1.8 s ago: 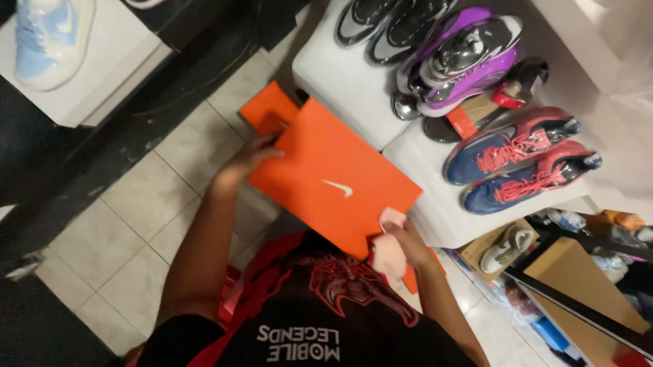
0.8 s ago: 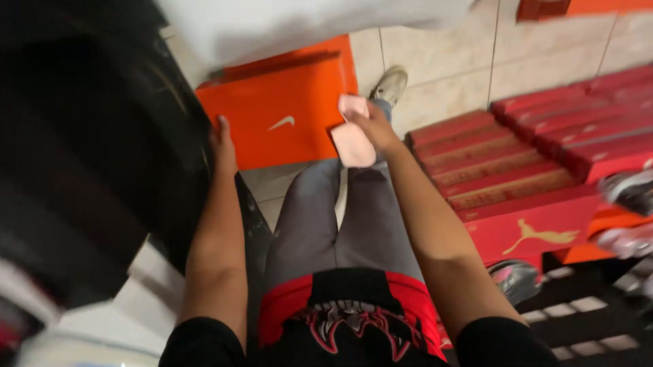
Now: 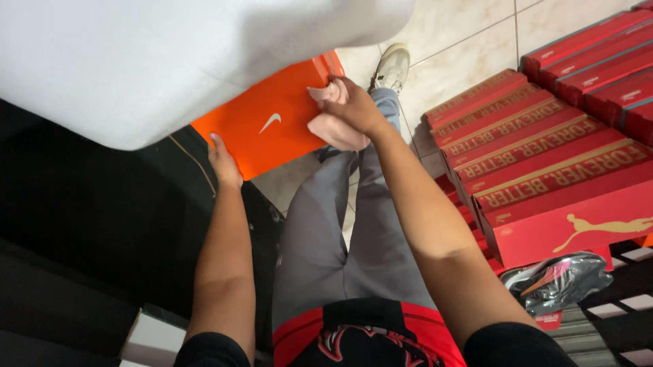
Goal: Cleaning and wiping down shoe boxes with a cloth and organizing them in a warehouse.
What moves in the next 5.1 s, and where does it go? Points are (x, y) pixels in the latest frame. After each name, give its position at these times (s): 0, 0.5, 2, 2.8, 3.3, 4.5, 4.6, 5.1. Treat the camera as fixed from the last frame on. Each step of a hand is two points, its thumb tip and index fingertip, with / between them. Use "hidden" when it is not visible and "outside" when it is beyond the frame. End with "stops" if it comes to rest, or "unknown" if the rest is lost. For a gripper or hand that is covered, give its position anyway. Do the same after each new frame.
pink cloth: (335, 120) (339, 114) outside outside outside outside outside outside
left hand: (213, 125)/(212, 129) (215, 128)/(215, 128) (609, 90)/(608, 75) outside outside outside outside outside
right hand: (315, 105)/(324, 77) (321, 99)/(332, 69) outside outside outside outside outside outside

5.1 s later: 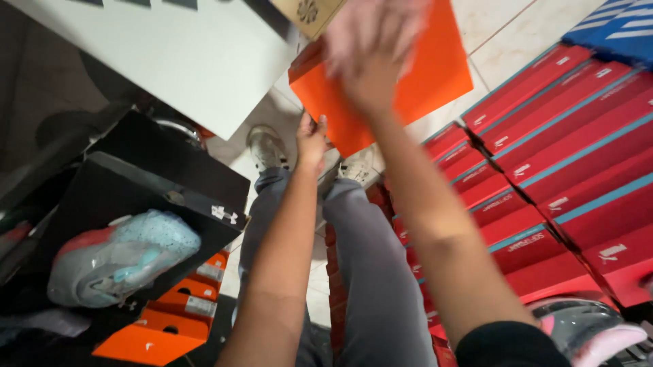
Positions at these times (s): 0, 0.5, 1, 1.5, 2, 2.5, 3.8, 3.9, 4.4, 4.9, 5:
pink cloth: (375, 31) (456, 29) (519, 97) outside outside outside outside outside outside outside outside
orange Nike shoe box: (383, 69) (377, 77) (403, 127) outside outside outside outside outside outside outside outside
left hand: (323, 115)/(315, 101) (323, 118)/(311, 99) (325, 149)/(319, 134) outside/(382, 325) outside outside outside outside outside outside outside
right hand: (348, 56)/(362, 37) (455, 26)/(470, 15) (514, 109)/(509, 91) outside outside outside outside outside outside outside outside

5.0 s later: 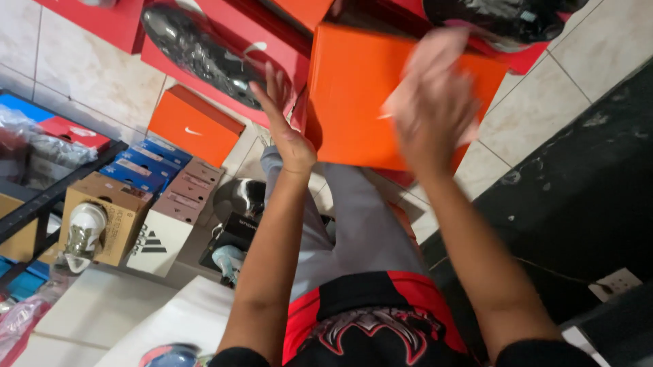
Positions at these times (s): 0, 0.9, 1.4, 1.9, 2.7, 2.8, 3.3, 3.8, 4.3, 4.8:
pink cloth: (434, 87) (362, 97) (415, 40) (364, 35) (328, 21) (352, 32) (326, 26) (400, 42) (476, 73) (392, 81)
orange Nike shoe box: (400, 102) (397, 103) (388, 105) (384, 108) (393, 111) (385, 112) (390, 114) (388, 110) (392, 109) (394, 112)
left hand: (289, 114)/(250, 81) (316, 91)/(309, 67) (326, 88)/(297, 64) (324, 85)/(294, 60) (327, 85)/(304, 62) (324, 88)/(302, 65) (327, 85)/(303, 58) stops
right hand: (391, 111)/(413, 71) (341, 130)/(348, 89) (382, 46)/(407, 13) (349, 17)/(346, 22) (306, 2)/(309, 24) (329, 3)/(332, 23) (311, 8)/(305, 10) (374, 37)/(375, 36) (438, 57)/(445, 61) (362, 111)/(364, 74)

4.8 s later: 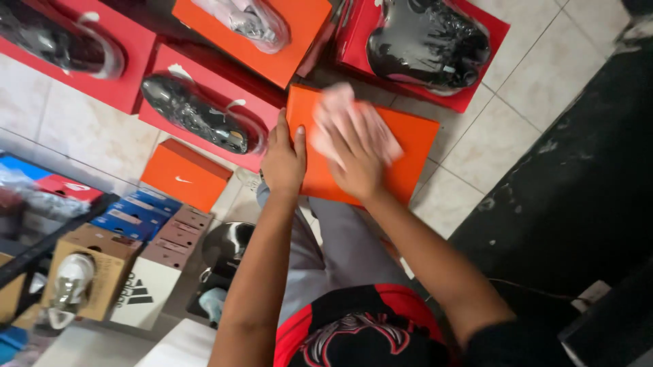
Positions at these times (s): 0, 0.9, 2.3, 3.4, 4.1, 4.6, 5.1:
pink cloth: (352, 124) (441, 109) (408, 200) (315, 124) (286, 111) (289, 76) (285, 85)
orange Nike shoe box: (359, 150) (347, 146) (348, 145) (362, 142) (352, 136) stops
left hand: (300, 130)/(281, 109) (300, 127)/(277, 109) (300, 127)/(276, 112) (297, 153)/(280, 122) (303, 139)/(287, 113) (306, 103)/(294, 78) (305, 109)/(294, 88)
right hand: (331, 150)/(328, 121) (436, 122)/(443, 98) (417, 178)/(424, 163) (325, 157)/(330, 128) (342, 141)/(372, 97) (343, 144)/(371, 101) (343, 145)/(370, 102)

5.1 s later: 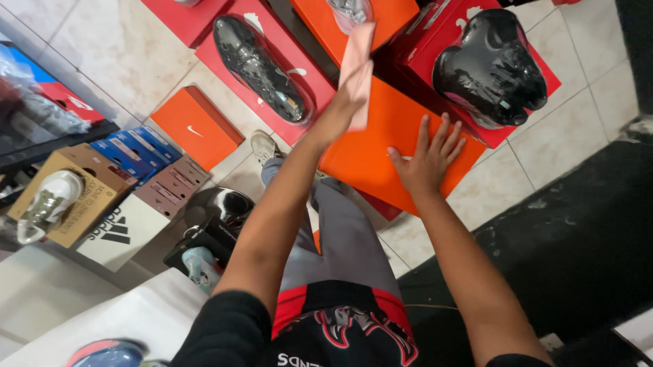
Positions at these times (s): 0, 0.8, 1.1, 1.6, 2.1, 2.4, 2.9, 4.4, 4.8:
pink cloth: (357, 73) (341, 96) (341, 97) (320, 128) (323, 122) (356, 80) (330, 107) (402, 208) (321, 206)
orange Nike shoe box: (398, 146) (398, 145) (396, 146) (402, 146) (404, 146) (399, 149) (383, 168) (370, 232) (360, 216)
left hand: (370, 103)/(361, 79) (348, 124)/(345, 107) (352, 117)/(347, 98) (333, 144)/(320, 135) (337, 149)/(325, 133) (367, 100)/(358, 83) (326, 121)/(320, 104) (316, 254)/(275, 234) (293, 251)/(249, 219)
right hand: (386, 147)/(426, 116) (386, 148)/(425, 117) (385, 149)/(423, 117) (383, 148)/(422, 117) (386, 150)/(426, 119) (387, 149)/(427, 119) (393, 152)/(420, 119) (403, 205)/(411, 186) (321, 232)/(316, 206)

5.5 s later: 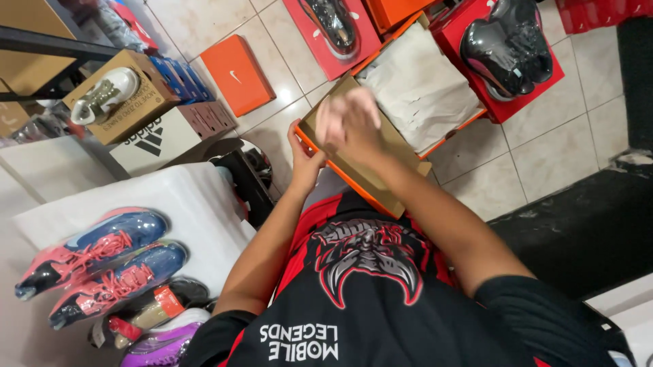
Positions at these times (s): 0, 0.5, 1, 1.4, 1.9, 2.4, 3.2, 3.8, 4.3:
pink cloth: (345, 115) (346, 133) (363, 149) (356, 145) (344, 134) (364, 147) (361, 121) (346, 97) (379, 140)
right hand: (335, 135)/(333, 113) (341, 160)/(328, 143) (365, 172)/(346, 149) (348, 172)/(342, 146) (335, 161)/(328, 136) (357, 177)/(347, 145) (341, 145)/(349, 119) (336, 116)/(341, 91) (373, 166)/(361, 138)

